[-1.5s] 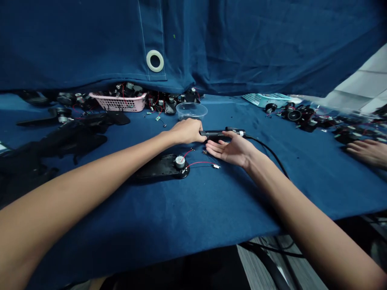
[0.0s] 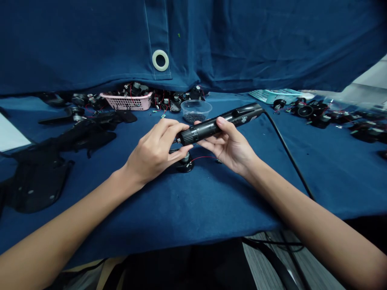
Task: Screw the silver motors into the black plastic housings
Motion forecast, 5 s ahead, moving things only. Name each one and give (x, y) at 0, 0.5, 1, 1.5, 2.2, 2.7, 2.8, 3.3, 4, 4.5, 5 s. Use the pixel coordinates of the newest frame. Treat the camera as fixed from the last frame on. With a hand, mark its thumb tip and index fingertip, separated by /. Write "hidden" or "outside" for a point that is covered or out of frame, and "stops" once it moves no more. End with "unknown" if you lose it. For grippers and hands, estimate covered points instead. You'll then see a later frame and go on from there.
left hand: (186, 145)/(188, 128) (187, 145)/(187, 128) (187, 144)/(187, 128) (186, 144)/(187, 129) (188, 145)/(189, 132) (188, 146)/(188, 132) (188, 146)/(188, 133) (189, 145)/(192, 134) (189, 148)/(189, 136) (190, 147)/(188, 134) (191, 149)/(185, 135)
right hand: (218, 116)/(211, 124) (217, 117)/(210, 124) (217, 118)/(209, 124) (222, 115)/(212, 122) (242, 106)/(217, 118) (242, 106)/(218, 118) (237, 108)/(217, 118) (229, 111)/(215, 121) (241, 109)/(217, 124) (234, 111)/(216, 124) (218, 117)/(209, 126)

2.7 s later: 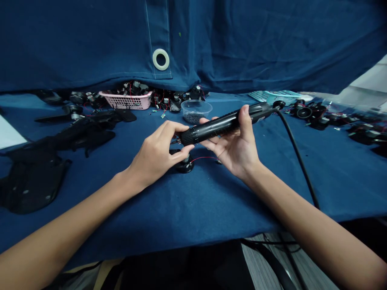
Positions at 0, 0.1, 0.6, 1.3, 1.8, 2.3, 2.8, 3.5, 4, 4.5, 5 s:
black corded electric screwdriver: (224, 124) (225, 124) (224, 125) (221, 128) (220, 128) (217, 130) stops
left hand: (188, 146)/(189, 132) (188, 146)/(189, 133) (190, 145)/(193, 133) (190, 148)/(190, 136) (190, 147)/(189, 134) (191, 149)/(185, 135) (193, 146)/(187, 143) (183, 136)/(184, 146) (187, 148)/(183, 143) (189, 151)/(180, 144) (189, 147)/(177, 151)
right hand: (244, 106)/(219, 118) (239, 108)/(218, 118) (230, 111)/(216, 121) (242, 109)/(218, 124) (235, 111)/(217, 124) (219, 117)/(210, 126) (218, 117)/(208, 126) (234, 111)/(211, 124) (234, 111)/(212, 124) (222, 116)/(210, 125) (219, 118)/(210, 124)

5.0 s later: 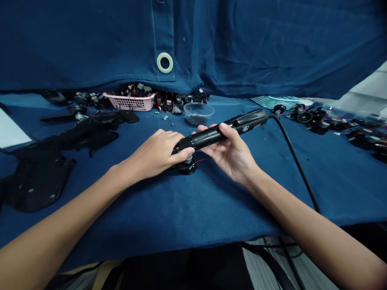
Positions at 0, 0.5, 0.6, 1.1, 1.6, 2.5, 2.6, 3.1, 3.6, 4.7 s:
left hand: (194, 150)/(181, 152) (194, 153)/(184, 151) (194, 154)/(184, 150) (196, 155)/(181, 153) (196, 154)/(181, 157) (194, 152)/(178, 161) (193, 151)/(179, 160) (198, 151)/(183, 154) (195, 148)/(186, 140) (196, 148)/(195, 133)
right hand: (224, 121)/(214, 128) (237, 116)/(214, 128) (239, 115)/(214, 128) (233, 116)/(213, 129) (219, 122)/(211, 130) (217, 125)/(209, 131) (217, 125)/(209, 131) (225, 120)/(214, 126) (227, 118)/(218, 125) (229, 119)/(222, 124)

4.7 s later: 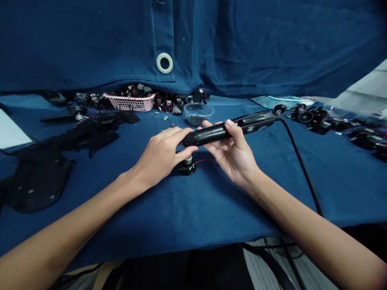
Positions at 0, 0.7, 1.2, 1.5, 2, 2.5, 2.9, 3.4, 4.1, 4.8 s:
black corded electric screwdriver: (227, 130) (229, 130) (233, 129) (236, 129) (235, 124) (232, 125) (231, 122) (229, 126) (247, 121) (248, 122)
right hand: (229, 120)/(221, 124) (227, 123)/(222, 126) (234, 124)/(225, 122) (236, 121)/(226, 122) (240, 116)/(227, 118) (232, 116)/(224, 123) (231, 116)/(223, 123) (234, 114)/(222, 127) (231, 124)/(233, 117) (234, 125)/(230, 117)

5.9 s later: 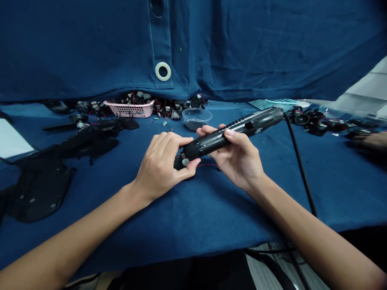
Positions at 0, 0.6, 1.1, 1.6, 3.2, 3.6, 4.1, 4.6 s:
black corded electric screwdriver: (233, 133) (241, 131) hidden hidden (228, 137) (219, 136) stops
oval black plastic housing: (180, 164) (180, 164) (180, 164) (168, 174) (180, 163) stops
silver motor with red wires: (186, 162) (186, 162) (186, 162) (186, 162) (165, 162) (166, 161) stops
left hand: (195, 157)/(192, 143) (194, 158)/(192, 145) (196, 149)/(191, 123) (182, 159)/(190, 154) (172, 165)/(171, 162) (172, 165)/(171, 161) (172, 164)/(171, 160) (172, 159)/(170, 154)
right hand: (226, 130)/(220, 129) (226, 135)/(222, 127) (227, 114)/(228, 111) unknown

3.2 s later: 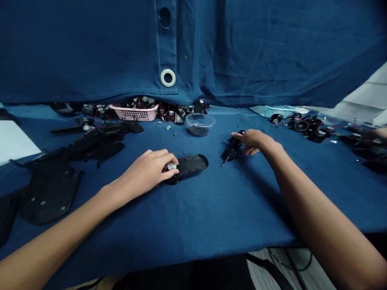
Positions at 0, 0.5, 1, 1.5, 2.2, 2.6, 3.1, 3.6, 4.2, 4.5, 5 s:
black corded electric screwdriver: (234, 146) (227, 145) (227, 145) (227, 145) (227, 145) (227, 145) (236, 145) (243, 124) (298, 129) (287, 138) (275, 152)
tiny black screw: hidden hidden hidden hidden (177, 152) hidden hidden hidden hidden (211, 163) (215, 178)
left hand: (178, 170)/(176, 167) (178, 170)/(177, 165) (178, 169)/(176, 165) (179, 164)/(176, 159) (178, 156)/(178, 153) (168, 149)/(170, 149) (168, 148)/(174, 147) (166, 148)/(174, 148) (186, 152)/(191, 149) (204, 164)/(210, 163) (212, 181)/(214, 180)
right hand: (230, 136)/(240, 147) (208, 121)/(206, 121) (200, 129)/(199, 127) (201, 123)/(199, 121) (179, 153)/(178, 155) (220, 140)/(234, 137) (229, 139)/(233, 140) (234, 118)/(233, 120) (272, 105)/(248, 124) (261, 111)/(246, 126) (244, 123)/(234, 135)

